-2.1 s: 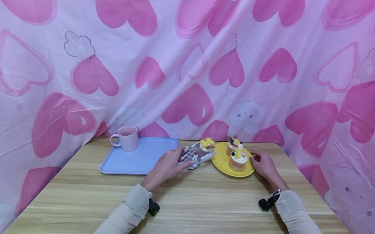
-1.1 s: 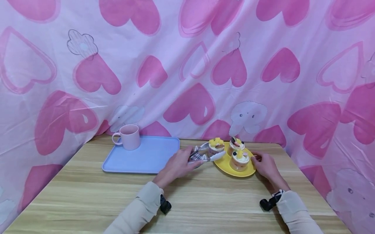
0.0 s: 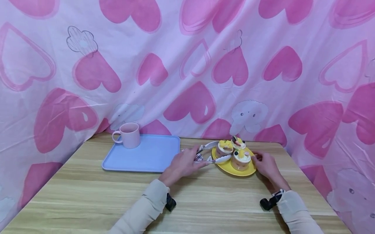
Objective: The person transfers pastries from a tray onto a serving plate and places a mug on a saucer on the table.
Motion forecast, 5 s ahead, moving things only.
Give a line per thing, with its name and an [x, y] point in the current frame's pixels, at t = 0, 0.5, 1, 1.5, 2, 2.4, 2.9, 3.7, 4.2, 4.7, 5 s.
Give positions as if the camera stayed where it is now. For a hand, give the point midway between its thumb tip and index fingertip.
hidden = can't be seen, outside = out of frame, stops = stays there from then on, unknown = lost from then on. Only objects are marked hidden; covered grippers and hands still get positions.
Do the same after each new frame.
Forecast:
metal tongs with white tips: [206, 155] [202, 155] [203, 156] [200, 155] [194, 151] [185, 146] [169, 143] [153, 142] [146, 145] [139, 149] [136, 151]
left hand: [205, 158] [200, 159] [201, 162] [198, 158] [194, 155] [188, 148] [171, 146] [155, 143] [148, 146] [140, 149] [139, 152]
right hand: [254, 155] [254, 156] [254, 155] [254, 156] [254, 156] [254, 156] [255, 156] [256, 156] [257, 154] [261, 144] [259, 141]

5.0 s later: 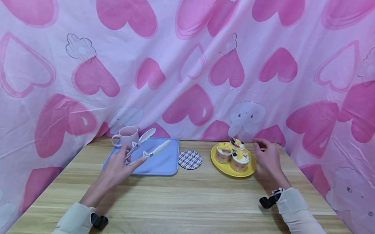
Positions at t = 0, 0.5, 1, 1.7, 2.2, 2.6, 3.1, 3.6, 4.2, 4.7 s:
metal tongs with white tips: [135, 154] [133, 164] [131, 168] [130, 171] [128, 173] stops
left hand: [137, 155] [134, 166] [132, 172] [131, 176] [121, 156] [110, 141] [113, 137] [113, 137] [117, 139] [119, 140]
right hand: [257, 142] [246, 138] [220, 146] [208, 152] [203, 156] [200, 157] [197, 158] stops

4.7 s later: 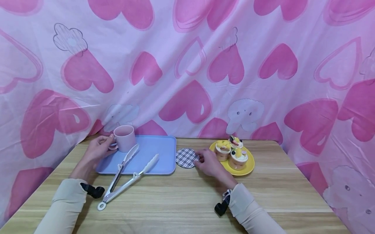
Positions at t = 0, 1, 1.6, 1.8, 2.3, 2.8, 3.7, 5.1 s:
pink mug: [125, 138] [127, 134] [124, 130] [127, 129] [139, 131] [154, 134] [176, 139] [189, 149]
left hand: [113, 138] [113, 132] [110, 128] [112, 128] [126, 129] [142, 131] [164, 135] [178, 144]

